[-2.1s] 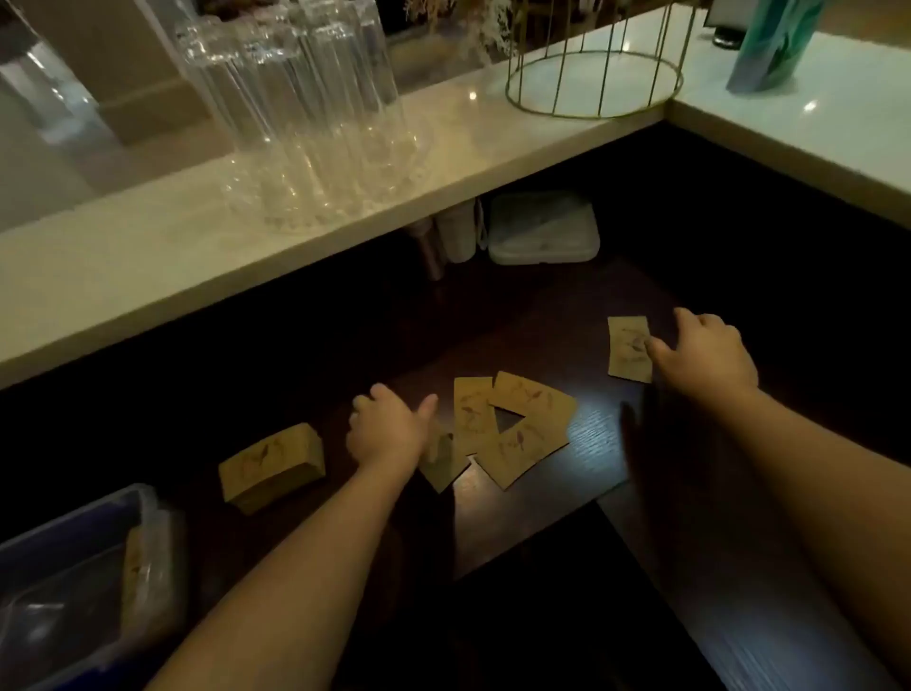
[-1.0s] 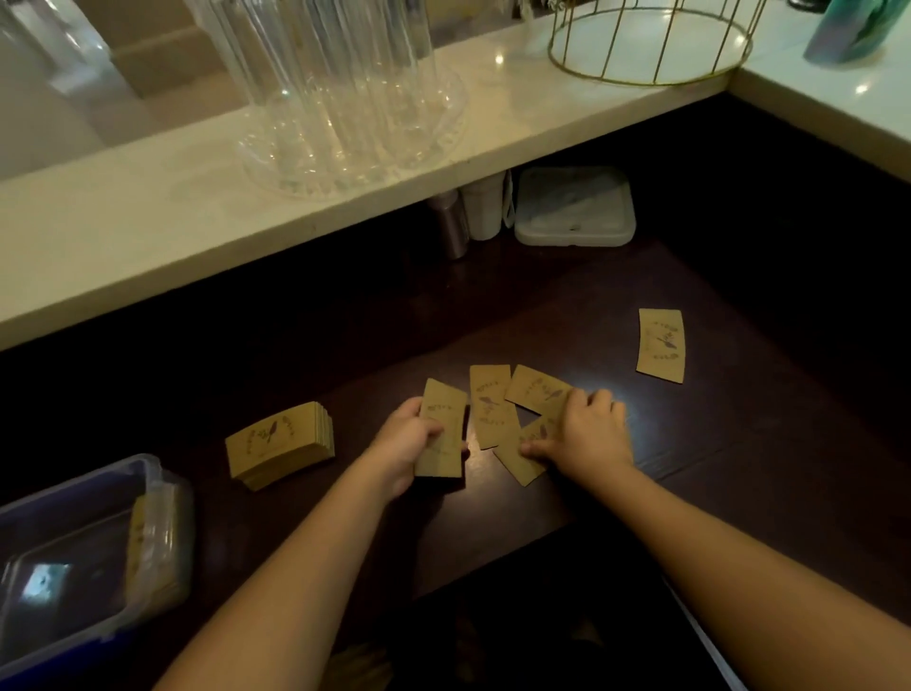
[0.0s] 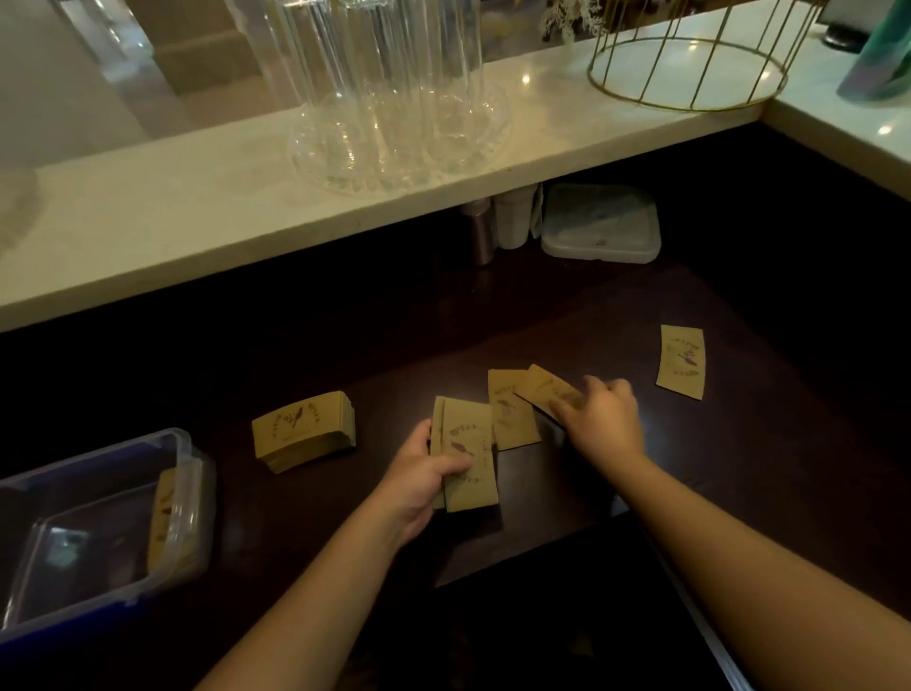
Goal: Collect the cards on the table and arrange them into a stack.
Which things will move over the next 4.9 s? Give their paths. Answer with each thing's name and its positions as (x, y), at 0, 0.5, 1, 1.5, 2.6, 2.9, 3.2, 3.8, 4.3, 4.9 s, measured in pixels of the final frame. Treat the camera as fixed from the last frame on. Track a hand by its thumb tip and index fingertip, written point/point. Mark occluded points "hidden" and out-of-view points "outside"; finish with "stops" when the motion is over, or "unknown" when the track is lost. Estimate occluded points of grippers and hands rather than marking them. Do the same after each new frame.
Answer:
brown printed card: (549, 392) (552, 392) (507, 448) (442, 450) hidden hidden hidden hidden hidden hidden
brown printed card: (511, 407) (511, 407) (507, 407) (504, 407) (498, 434) (502, 430) (480, 428) hidden hidden hidden
brown printed card: (682, 360) (682, 360) (682, 360) (682, 360) (682, 360) (683, 354) (680, 349) (489, 448) (386, 490) hidden
left hand: (472, 463)/(464, 423) (457, 456)/(463, 429) (489, 436)/(498, 434) (443, 449)/(441, 427) (493, 420)/(499, 412) (496, 413)/(505, 408) (472, 411)/(482, 407) (426, 390)/(483, 412) (382, 484)/(397, 453) (250, 419)/(228, 403)
right hand: (557, 395)/(584, 383) (587, 384)/(582, 377) (498, 407)/(490, 388) (508, 395)/(535, 414) (520, 415)/(524, 428) (675, 367)/(715, 388) (681, 371)/(709, 377) (477, 391)/(461, 384) (383, 449)/(372, 414) (302, 420)/(314, 393)

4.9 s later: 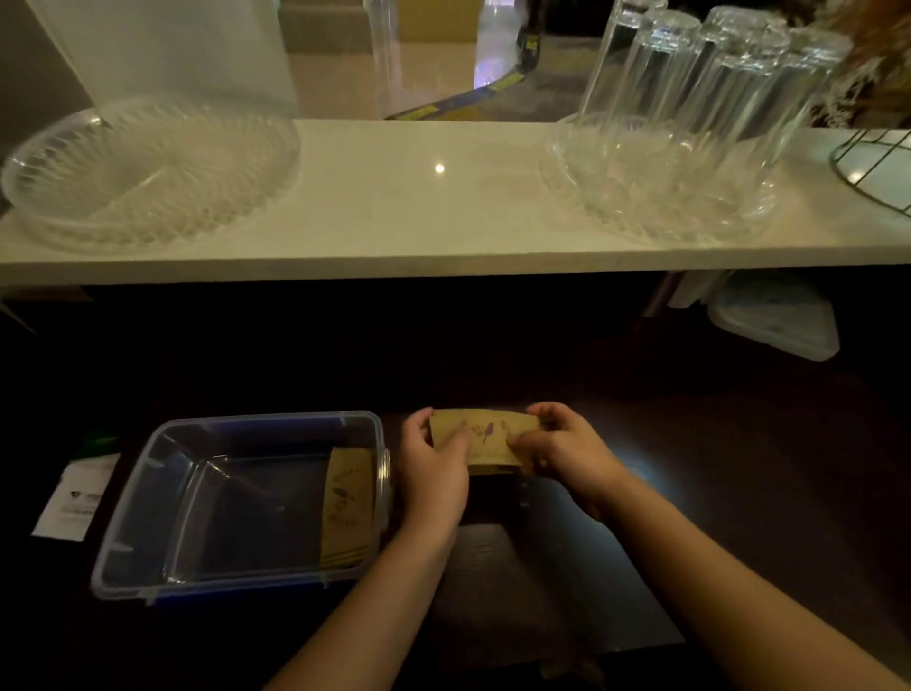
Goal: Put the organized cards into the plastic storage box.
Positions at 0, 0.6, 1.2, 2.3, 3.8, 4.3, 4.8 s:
thick stack of brown cards: (484, 446) (478, 445) (492, 474) (528, 493) (510, 485) (406, 485) (271, 458)
left hand: (464, 428)/(435, 403) (458, 430)/(449, 431) (483, 472)/(461, 441) (518, 526)/(501, 458) (539, 535)/(512, 514) (385, 503)/(390, 481) (232, 466)/(254, 461)
right hand: (510, 441)/(519, 415) (497, 436)/(508, 429) (519, 496)/(518, 454) (555, 531)/(561, 455) (533, 487)/(516, 449) (415, 487)/(394, 440) (278, 443)/(325, 383)

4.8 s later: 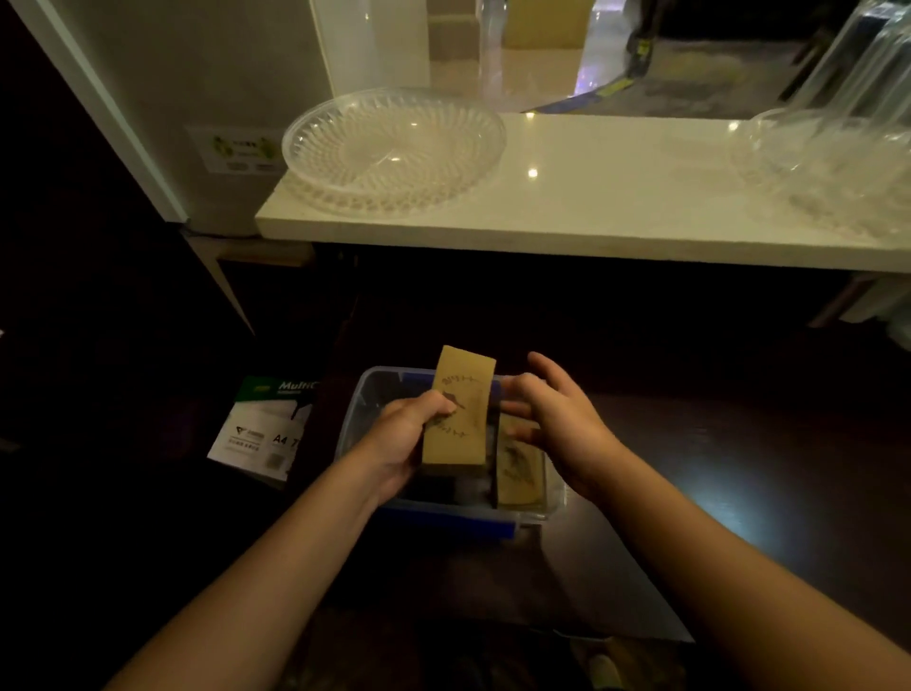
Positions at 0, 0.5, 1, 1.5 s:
thick stack of brown cards: (458, 410) (458, 440) (470, 449) (472, 445)
left hand: (448, 407)/(461, 407) (464, 436)/(450, 429) (471, 441)/(461, 440) (474, 435)/(467, 437)
right hand: (503, 390)/(526, 346) (559, 422)/(583, 397) (551, 429)/(566, 409) (556, 426)/(578, 399)

